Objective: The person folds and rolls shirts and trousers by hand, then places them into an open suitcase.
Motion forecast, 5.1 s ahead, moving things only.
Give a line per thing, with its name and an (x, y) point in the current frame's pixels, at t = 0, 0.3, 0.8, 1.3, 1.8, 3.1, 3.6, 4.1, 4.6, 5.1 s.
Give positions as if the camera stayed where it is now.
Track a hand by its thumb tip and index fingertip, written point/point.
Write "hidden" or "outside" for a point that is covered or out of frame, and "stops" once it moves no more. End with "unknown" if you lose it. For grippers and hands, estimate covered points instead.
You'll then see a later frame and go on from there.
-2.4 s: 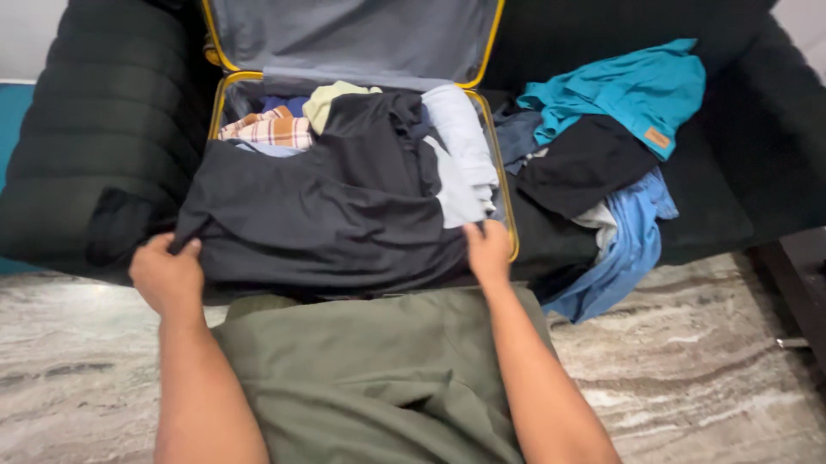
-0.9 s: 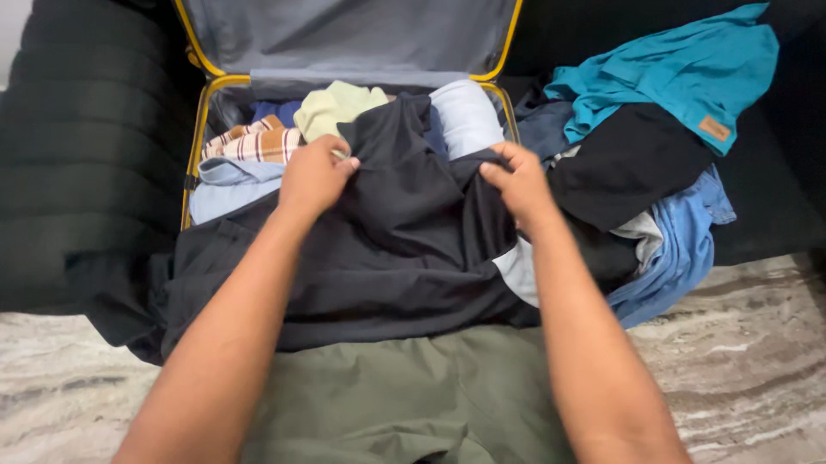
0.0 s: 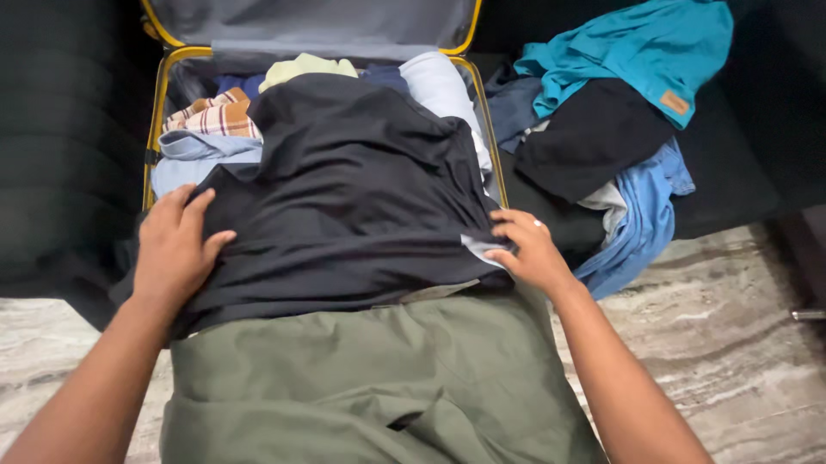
black T-shirt with light grey sleeves: (348, 213) (346, 214) (348, 269) (361, 286) (368, 318) (385, 284) (392, 277) (397, 276) (392, 311) (384, 311)
left hand: (238, 239)/(216, 197) (203, 302)/(195, 289) (180, 415)/(176, 393) (110, 446)/(130, 404) (196, 333)/(186, 304) (328, 171)/(309, 178) (330, 123)/(303, 121) (367, 133)/(371, 133) (357, 203)/(376, 198) (353, 193)/(376, 175)
right hand: (493, 256)/(497, 234) (542, 283)/(550, 276) (588, 355)/(580, 341) (623, 388)/(620, 381) (529, 290)/(522, 278) (500, 147)/(496, 130) (452, 112)/(456, 108) (485, 112)/(482, 109) (469, 162)/(467, 158) (464, 187)/(457, 139)

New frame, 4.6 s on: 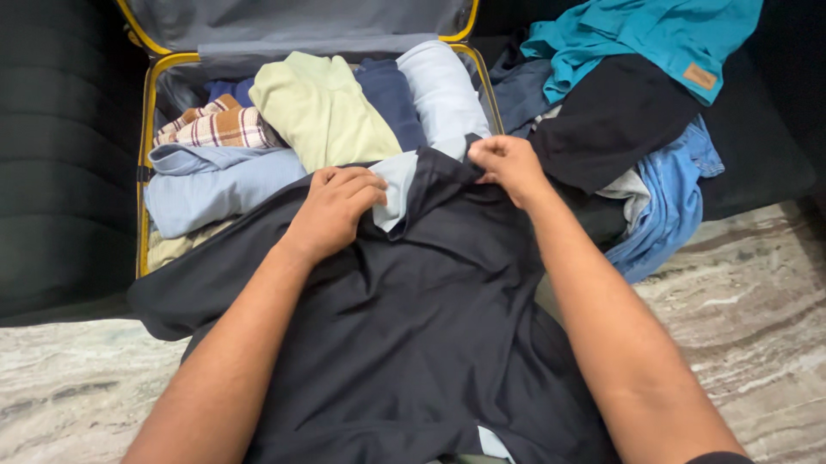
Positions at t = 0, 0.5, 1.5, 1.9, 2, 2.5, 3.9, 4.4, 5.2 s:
black T-shirt with light grey sleeves: (400, 316) (391, 317) (379, 300) (377, 309) (371, 309) (355, 287) (356, 298) (345, 251) (347, 227)
left hand: (359, 209)/(379, 204) (354, 199)/(378, 178) outside/(542, 442) outside outside (464, 340)/(471, 331) (131, 447)/(134, 434) (114, 286)/(119, 291) (148, 213)/(144, 216)
right hand: (477, 156)/(475, 152) (472, 185)/(464, 134) (593, 389)/(579, 359) (597, 367)/(593, 361) (601, 368)/(599, 364) (564, 316)/(559, 329) (631, 320)/(623, 315) (562, 177)/(561, 175) (502, 131)/(498, 104)

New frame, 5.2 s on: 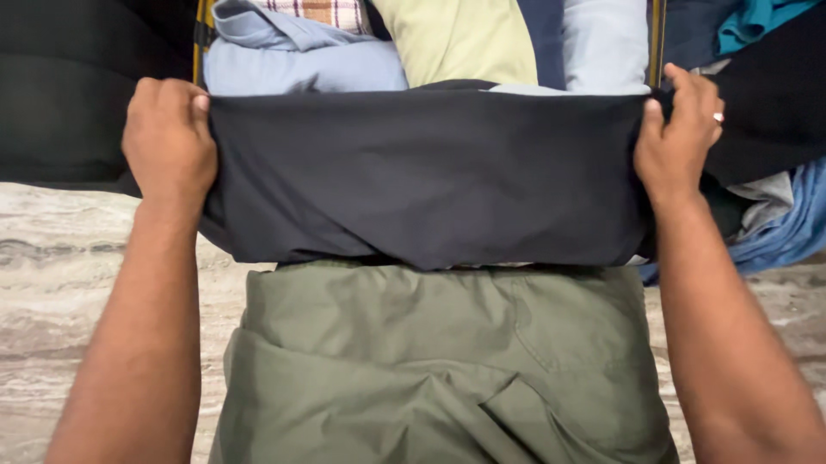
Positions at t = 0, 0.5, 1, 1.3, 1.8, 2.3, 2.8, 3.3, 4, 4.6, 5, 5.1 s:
black T-shirt with light grey sleeves: (426, 178) (420, 188) (429, 163) (421, 161) (421, 155) (439, 165) (430, 178) (431, 215) (415, 237) (415, 237) (412, 247) (411, 248)
left hand: (203, 105)/(198, 106) (254, 172)/(221, 148) (256, 125)/(217, 76) (196, 234)/(151, 220) (187, 224)/(170, 203) (199, 239)/(209, 230) (220, 238)/(220, 216) (190, 251)/(151, 208) (149, 257)/(186, 219) (123, 236)/(165, 210) (241, 230)/(227, 191) (238, 229)/(219, 189)
right hand: (653, 107)/(665, 71) (570, 124)/(584, 119) (600, 71)/(642, 18) (660, 147)/(680, 138) (675, 172)/(678, 162) (686, 211)/(694, 207) (284, 328)/(280, 255) (234, 350)/(236, 265) (205, 373)/(172, 362) (222, 383)/(184, 369) (209, 439)/(157, 439) (207, 438)/(157, 432)

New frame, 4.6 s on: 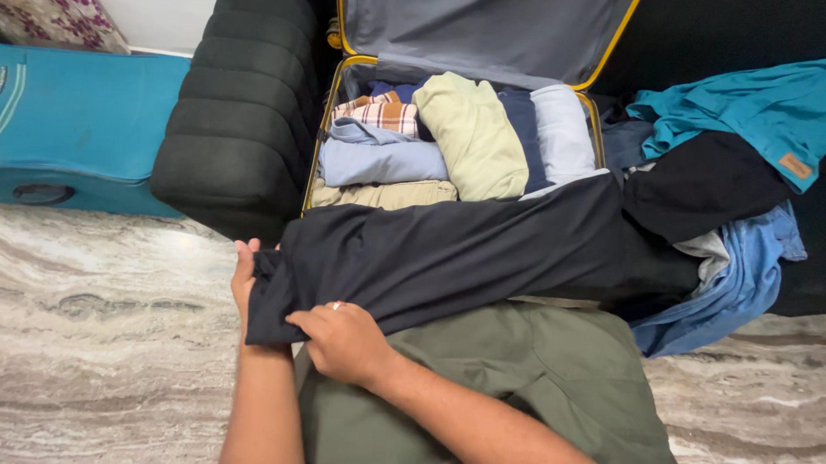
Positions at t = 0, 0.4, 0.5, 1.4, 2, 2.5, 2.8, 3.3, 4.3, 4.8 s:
black T-shirt with light grey sleeves: (445, 258) (443, 267) (443, 267) (435, 255) (480, 254) (478, 260) (471, 254) (478, 246) (476, 249) (454, 247)
left hand: (243, 248)/(267, 237) (312, 260)/(304, 234) (311, 257)/(300, 230) (253, 203)/(244, 202) (376, 184)/(372, 178) (344, 227)/(323, 222) (340, 220)/(333, 205) (334, 221)/(331, 208) (328, 246)/(348, 237) unknown
right hand: (311, 340)/(290, 321) (300, 377)/(272, 360) (299, 376)/(272, 357) (290, 334)/(288, 311) (406, 313)/(401, 312) (362, 359)/(373, 306) (344, 361)/(369, 297) (390, 298)/(384, 284) (406, 297)/(401, 288) unknown

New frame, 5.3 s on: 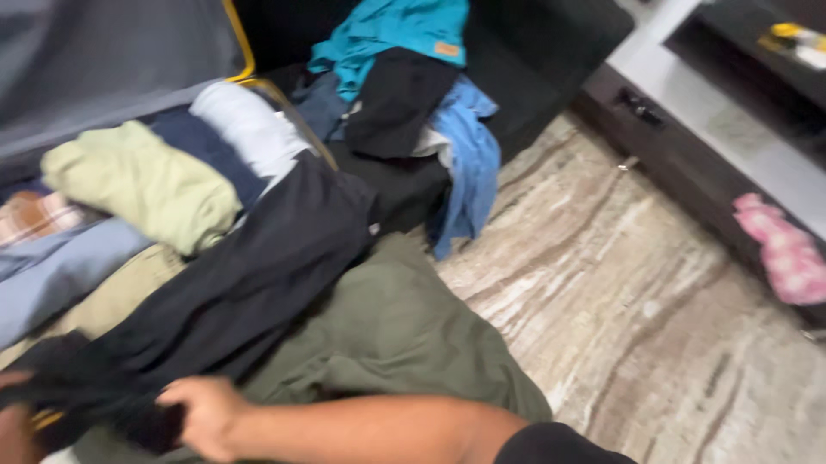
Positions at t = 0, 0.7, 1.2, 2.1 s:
black T-shirt with light grey sleeves: (213, 309) (222, 321) (226, 303) (220, 288)
right hand: (173, 405)/(156, 403) (186, 400)/(159, 411) (179, 422)/(175, 362) (159, 402)/(159, 380)

